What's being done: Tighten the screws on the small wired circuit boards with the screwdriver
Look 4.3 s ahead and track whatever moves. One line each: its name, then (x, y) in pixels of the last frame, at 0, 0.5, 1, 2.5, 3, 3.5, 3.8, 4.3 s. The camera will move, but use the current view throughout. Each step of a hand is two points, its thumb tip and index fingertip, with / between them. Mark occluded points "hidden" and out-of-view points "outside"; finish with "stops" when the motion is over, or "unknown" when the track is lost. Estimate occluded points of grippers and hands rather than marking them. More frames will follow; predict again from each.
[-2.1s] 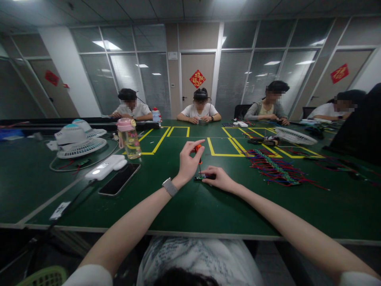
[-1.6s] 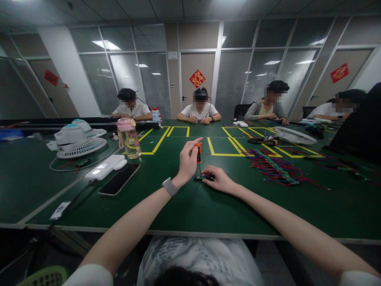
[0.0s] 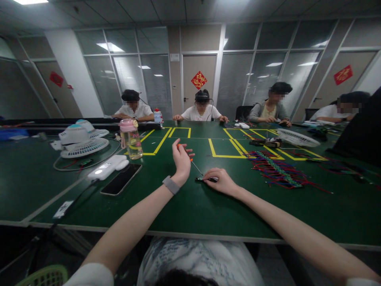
orange and black screwdriver: (190, 160) (199, 170) (199, 172) (195, 168) (198, 169) stops
small wired circuit board: (199, 180) (206, 178) (205, 178) (226, 188) (278, 192) (279, 196) stops
left hand: (181, 144)/(181, 138) (205, 180)/(205, 174) (201, 181)/(201, 178) (206, 165)/(200, 169) stops
right hand: (206, 181)/(202, 183) (207, 179)/(204, 180) (206, 179)/(204, 180) (231, 187)/(228, 190) (281, 193)/(281, 195) (285, 197)/(284, 198) (284, 198)/(283, 199) (282, 201)/(280, 203)

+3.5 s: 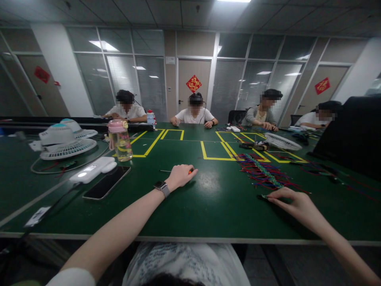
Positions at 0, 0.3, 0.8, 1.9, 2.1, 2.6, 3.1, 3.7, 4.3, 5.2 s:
small wired circuit board: (264, 197) (263, 198) (263, 199) (283, 191) (282, 191) stops
right hand: (269, 198)/(268, 199) (267, 199)/(267, 200) (266, 202)/(265, 203) (280, 197)/(281, 190) (280, 197)/(282, 190) (280, 197)/(281, 190) (279, 197)/(280, 189) (279, 197)/(284, 187) (289, 164)/(285, 161) (241, 154)/(242, 153)

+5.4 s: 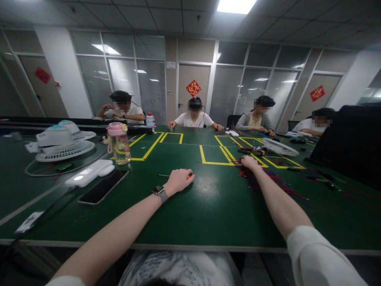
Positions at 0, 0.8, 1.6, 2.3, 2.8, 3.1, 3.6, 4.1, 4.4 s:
orange and black screwdriver: (188, 176) (187, 176) (188, 176) (188, 176) (187, 176) (187, 162) (183, 167) (190, 173) (190, 174)
small wired circuit board: (238, 163) (236, 163) (223, 160) (212, 161) (201, 164) (191, 190) (189, 197) stops
left hand: (196, 175)/(192, 176) (195, 175)/(192, 176) (195, 175)/(192, 176) (195, 175)/(192, 176) (195, 172)/(190, 176) (195, 157)/(194, 165) (186, 147)/(184, 155) (197, 156)/(193, 163) (198, 156)/(193, 163)
right hand: (239, 161)/(241, 159) (237, 162)/(239, 160) (219, 158)/(222, 159) (213, 159)/(212, 155) (202, 167)/(199, 162) (196, 193)/(192, 185) (196, 202)/(190, 189) (196, 203)/(189, 185) (196, 203)/(189, 185)

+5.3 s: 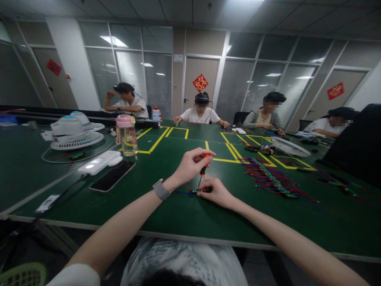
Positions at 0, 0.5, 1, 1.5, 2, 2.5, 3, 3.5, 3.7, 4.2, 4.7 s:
left hand: (213, 158)/(216, 156) (212, 159)/(213, 156) (208, 156)/(210, 154) (208, 155)/(211, 152) (207, 154)/(213, 152) (205, 152)/(211, 149) (206, 154)/(213, 149) (205, 154)/(209, 148) (206, 155)/(209, 151) (206, 154)/(211, 152) (204, 151)/(210, 149)

